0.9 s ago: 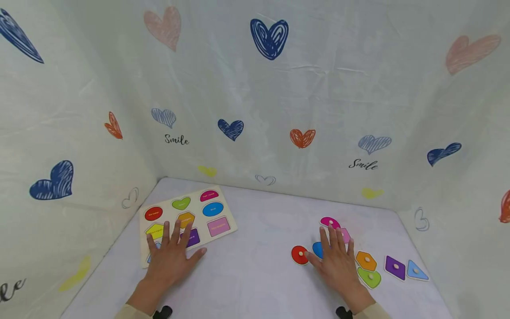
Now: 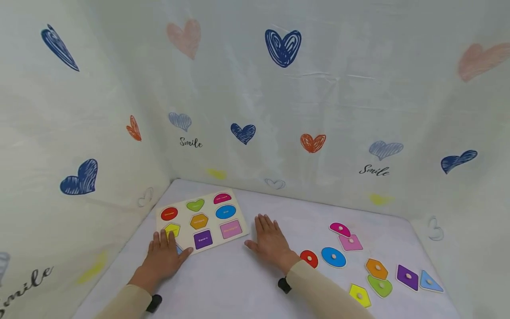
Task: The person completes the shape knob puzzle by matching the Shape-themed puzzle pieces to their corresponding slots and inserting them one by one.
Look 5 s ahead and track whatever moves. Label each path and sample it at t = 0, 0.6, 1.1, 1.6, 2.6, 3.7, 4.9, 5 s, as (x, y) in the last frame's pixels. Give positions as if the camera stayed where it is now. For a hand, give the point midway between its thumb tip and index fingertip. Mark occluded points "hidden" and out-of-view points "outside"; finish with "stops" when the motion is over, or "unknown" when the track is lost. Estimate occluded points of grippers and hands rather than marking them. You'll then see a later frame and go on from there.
wooden shape puzzle board: (199, 222) (240, 251) (260, 264) (264, 267) (271, 267) stops
red circle puzzle piece: (309, 259) (309, 259) (309, 259) (309, 259) (309, 259) (325, 251) (283, 238) (278, 238)
left hand: (175, 246) (210, 267) (231, 283) (221, 287) stops
right hand: (248, 234) (268, 267) (291, 288) (298, 290) (326, 263) (323, 254) (281, 240) (276, 240)

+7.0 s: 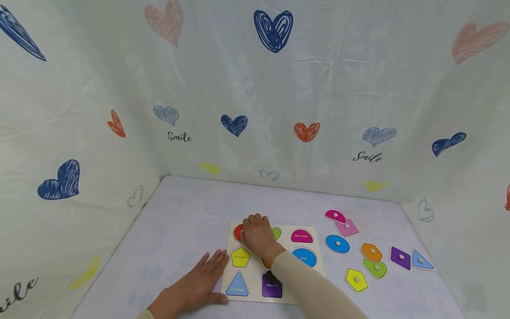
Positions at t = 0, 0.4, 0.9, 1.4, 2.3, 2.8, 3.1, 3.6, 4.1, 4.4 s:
right hand: (239, 232) (239, 232) (239, 232) (242, 230) (276, 229) (318, 241) (349, 252) (380, 272) (380, 271) (372, 268)

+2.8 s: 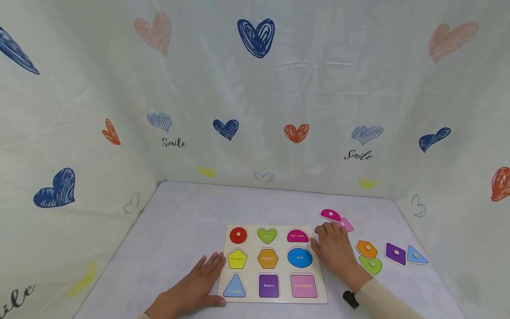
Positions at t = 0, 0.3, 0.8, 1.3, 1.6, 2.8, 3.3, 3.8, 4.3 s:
green heart puzzle piece: (371, 265) (371, 265) (371, 265) (370, 263) (363, 257) (298, 234) (278, 230) (267, 233) (265, 234)
right hand: (313, 240) (343, 249) (375, 269) (375, 268) (367, 265) (300, 238) (279, 232) (269, 233) (267, 235)

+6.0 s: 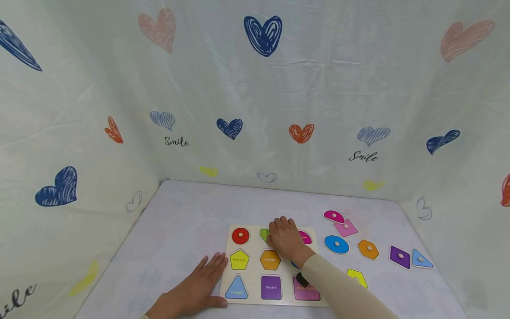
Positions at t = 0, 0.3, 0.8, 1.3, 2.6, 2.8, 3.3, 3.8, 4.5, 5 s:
magenta semicircle puzzle piece: (334, 216) (334, 216) (334, 216) (334, 216) (334, 216) (334, 217) (333, 216) (329, 215) (316, 222) (303, 232)
right hand: (269, 237) (269, 237) (273, 233) (287, 228) (339, 217) (337, 218) (337, 223) (332, 219) (317, 225) (305, 236)

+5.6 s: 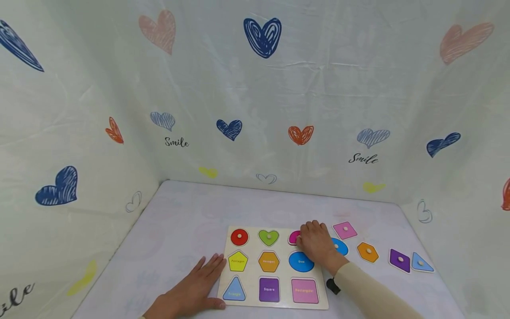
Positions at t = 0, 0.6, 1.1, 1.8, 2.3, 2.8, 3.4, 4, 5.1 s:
right hand: (299, 240) (299, 242) (299, 242) (299, 242) (301, 239) (311, 239) (334, 249) (351, 279) (353, 285)

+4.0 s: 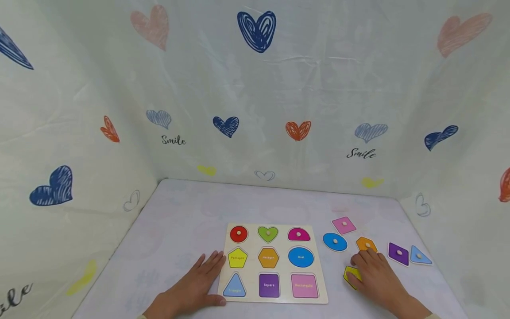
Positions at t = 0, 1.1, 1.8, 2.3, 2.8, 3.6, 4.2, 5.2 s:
yellow pentagon puzzle piece: (354, 276) (351, 275) (347, 271) (323, 250) (284, 242) (249, 249) (238, 255) (237, 257)
right hand: (350, 274) (352, 279) (348, 274) (322, 253) (283, 245) (246, 250) (236, 253) (234, 256)

